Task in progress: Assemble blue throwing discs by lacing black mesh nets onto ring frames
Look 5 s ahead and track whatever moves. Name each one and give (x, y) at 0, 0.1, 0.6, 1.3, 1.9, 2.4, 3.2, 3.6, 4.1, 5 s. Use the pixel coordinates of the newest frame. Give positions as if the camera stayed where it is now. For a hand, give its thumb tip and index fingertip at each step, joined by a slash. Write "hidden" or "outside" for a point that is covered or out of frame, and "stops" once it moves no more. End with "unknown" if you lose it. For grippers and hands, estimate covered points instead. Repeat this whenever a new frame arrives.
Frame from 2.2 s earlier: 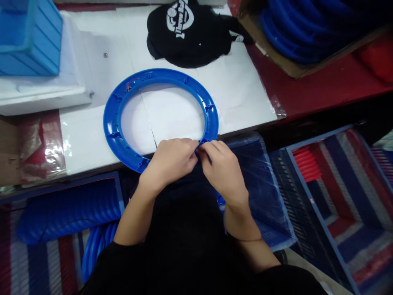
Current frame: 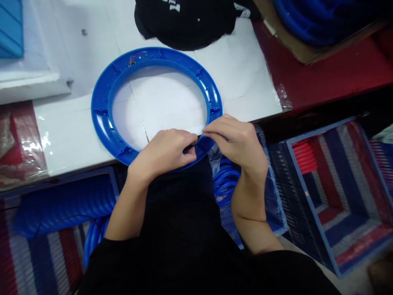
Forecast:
left hand: (189, 149)/(189, 153) (189, 149)/(189, 153) (189, 149)/(194, 147) (191, 152)/(193, 147) (189, 153)/(191, 149) (189, 153)/(192, 149) (187, 153)/(191, 148) (187, 147)/(189, 143) (182, 149)/(190, 148) (181, 149)/(190, 147)
right hand: (208, 131)/(200, 137) (209, 133)/(200, 137) (213, 138)/(203, 142) (206, 132)/(205, 136) (206, 135)/(207, 140) (208, 135)/(212, 145) (210, 123)/(208, 128) (202, 134)/(197, 138) (203, 143)/(199, 147) (204, 136)/(201, 139)

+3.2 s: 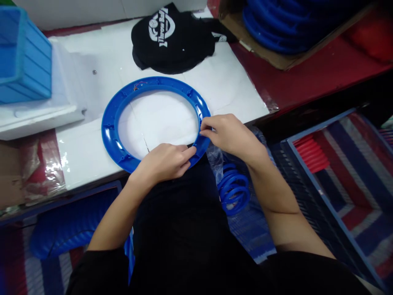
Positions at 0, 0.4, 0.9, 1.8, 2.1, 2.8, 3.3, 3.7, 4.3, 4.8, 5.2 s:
left hand: (185, 160)/(188, 155) (183, 154)/(186, 151) (179, 156)/(187, 156) (178, 156)/(186, 154) (181, 156)/(190, 153) (180, 152)/(186, 152) (181, 153)/(185, 153) (184, 154)/(183, 154) (188, 152)/(187, 158) (186, 152)/(182, 158) (184, 153)/(181, 157)
right hand: (202, 131)/(201, 136) (196, 142)/(192, 146) (197, 149)/(194, 153) (198, 143)/(196, 146) (199, 143)/(197, 145) (194, 146)/(190, 148) (203, 137)/(199, 144) (203, 139)/(197, 144) (197, 146)/(195, 150) (203, 140)/(203, 143) (201, 137)/(201, 141)

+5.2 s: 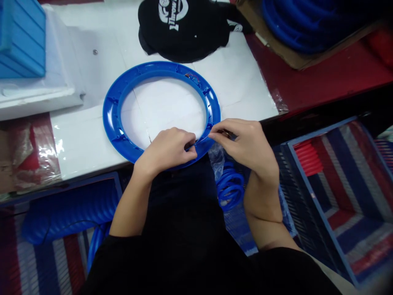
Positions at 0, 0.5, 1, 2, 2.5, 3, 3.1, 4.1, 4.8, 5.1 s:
blue plastic ring frame: (161, 116) (162, 115) (156, 117) (154, 118) (155, 118) (155, 118) (155, 117) (156, 117) (152, 122) (152, 123)
left hand: (189, 149)/(186, 153) (191, 150)/(187, 155) (186, 148)/(186, 151) (183, 150)/(181, 154) (182, 151)/(181, 155) (188, 152)/(187, 151) (191, 147)/(190, 144) (190, 144)/(191, 144) (185, 146)/(187, 148) (183, 150)/(186, 152)
right hand: (209, 133)/(208, 138) (208, 135)/(204, 141) (203, 145)/(197, 149) (200, 133)/(200, 136) (197, 138)/(203, 140) (199, 138)/(203, 142) (199, 138)/(204, 143) (204, 131)/(202, 137) (201, 146)/(196, 151) (201, 131)/(199, 136)

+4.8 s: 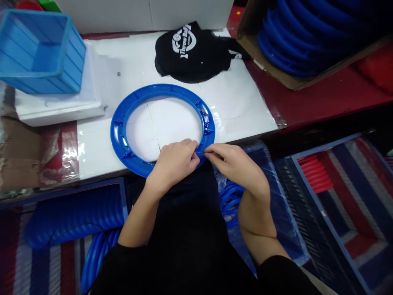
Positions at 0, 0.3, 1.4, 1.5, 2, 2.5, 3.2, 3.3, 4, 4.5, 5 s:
right hand: (206, 154)/(201, 159) (206, 141)/(204, 145) (208, 146)/(206, 150) (208, 142)/(205, 145) (206, 142)/(204, 146) (205, 142)/(210, 151) (208, 143)/(209, 152) (206, 142)/(209, 148) (215, 143)/(206, 148) (204, 146)/(207, 149) (205, 142)/(205, 148)

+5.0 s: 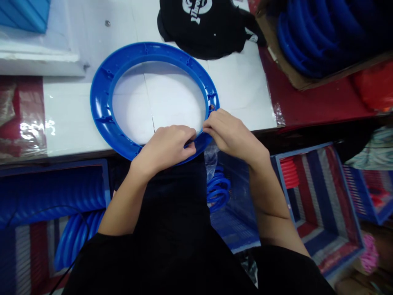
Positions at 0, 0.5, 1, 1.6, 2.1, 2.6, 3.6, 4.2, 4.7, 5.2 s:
left hand: (191, 143)/(188, 149) (190, 144)/(188, 148) (190, 144)/(187, 148) (190, 146)/(191, 143) (189, 145)/(187, 145) (193, 141)/(196, 131) (193, 136)/(192, 140) (200, 128)/(198, 131) stops
right hand: (206, 129)/(205, 136) (207, 130)/(206, 137) (207, 128)/(208, 137) (204, 129)/(210, 134) (209, 129)/(206, 132) (207, 135)/(206, 138) (210, 123)/(210, 129) (213, 128)/(208, 127) (213, 139)/(206, 121) (209, 139)/(201, 118)

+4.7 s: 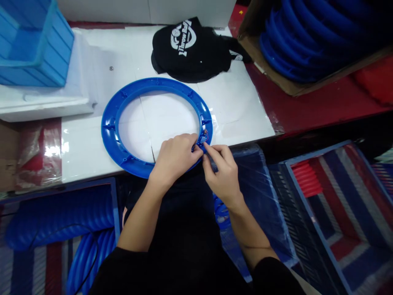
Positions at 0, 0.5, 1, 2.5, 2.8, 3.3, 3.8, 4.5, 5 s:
blue plastic ring frame: (157, 129) (156, 128) (156, 131) (167, 123) (152, 141) (151, 141) (153, 144) (153, 140) (153, 140)
black mesh net with white logo: (191, 50) (191, 50) (191, 50) (208, 43) outside outside (241, 26) (217, 34) (179, 62)
left hand: (195, 147)/(194, 149) (197, 146)/(194, 150) (195, 151)/(190, 152) (145, 119)/(143, 108) (140, 105)/(134, 102) (130, 97)/(129, 82) (128, 89)/(131, 78) (172, 70)/(163, 38) (163, 26)/(157, 50)
right hand: (207, 155)/(198, 140) (204, 155)/(194, 138) (205, 164)/(207, 147) outside/(231, 11) outside outside/(249, 0) outside outside (188, 28)/(186, 11)

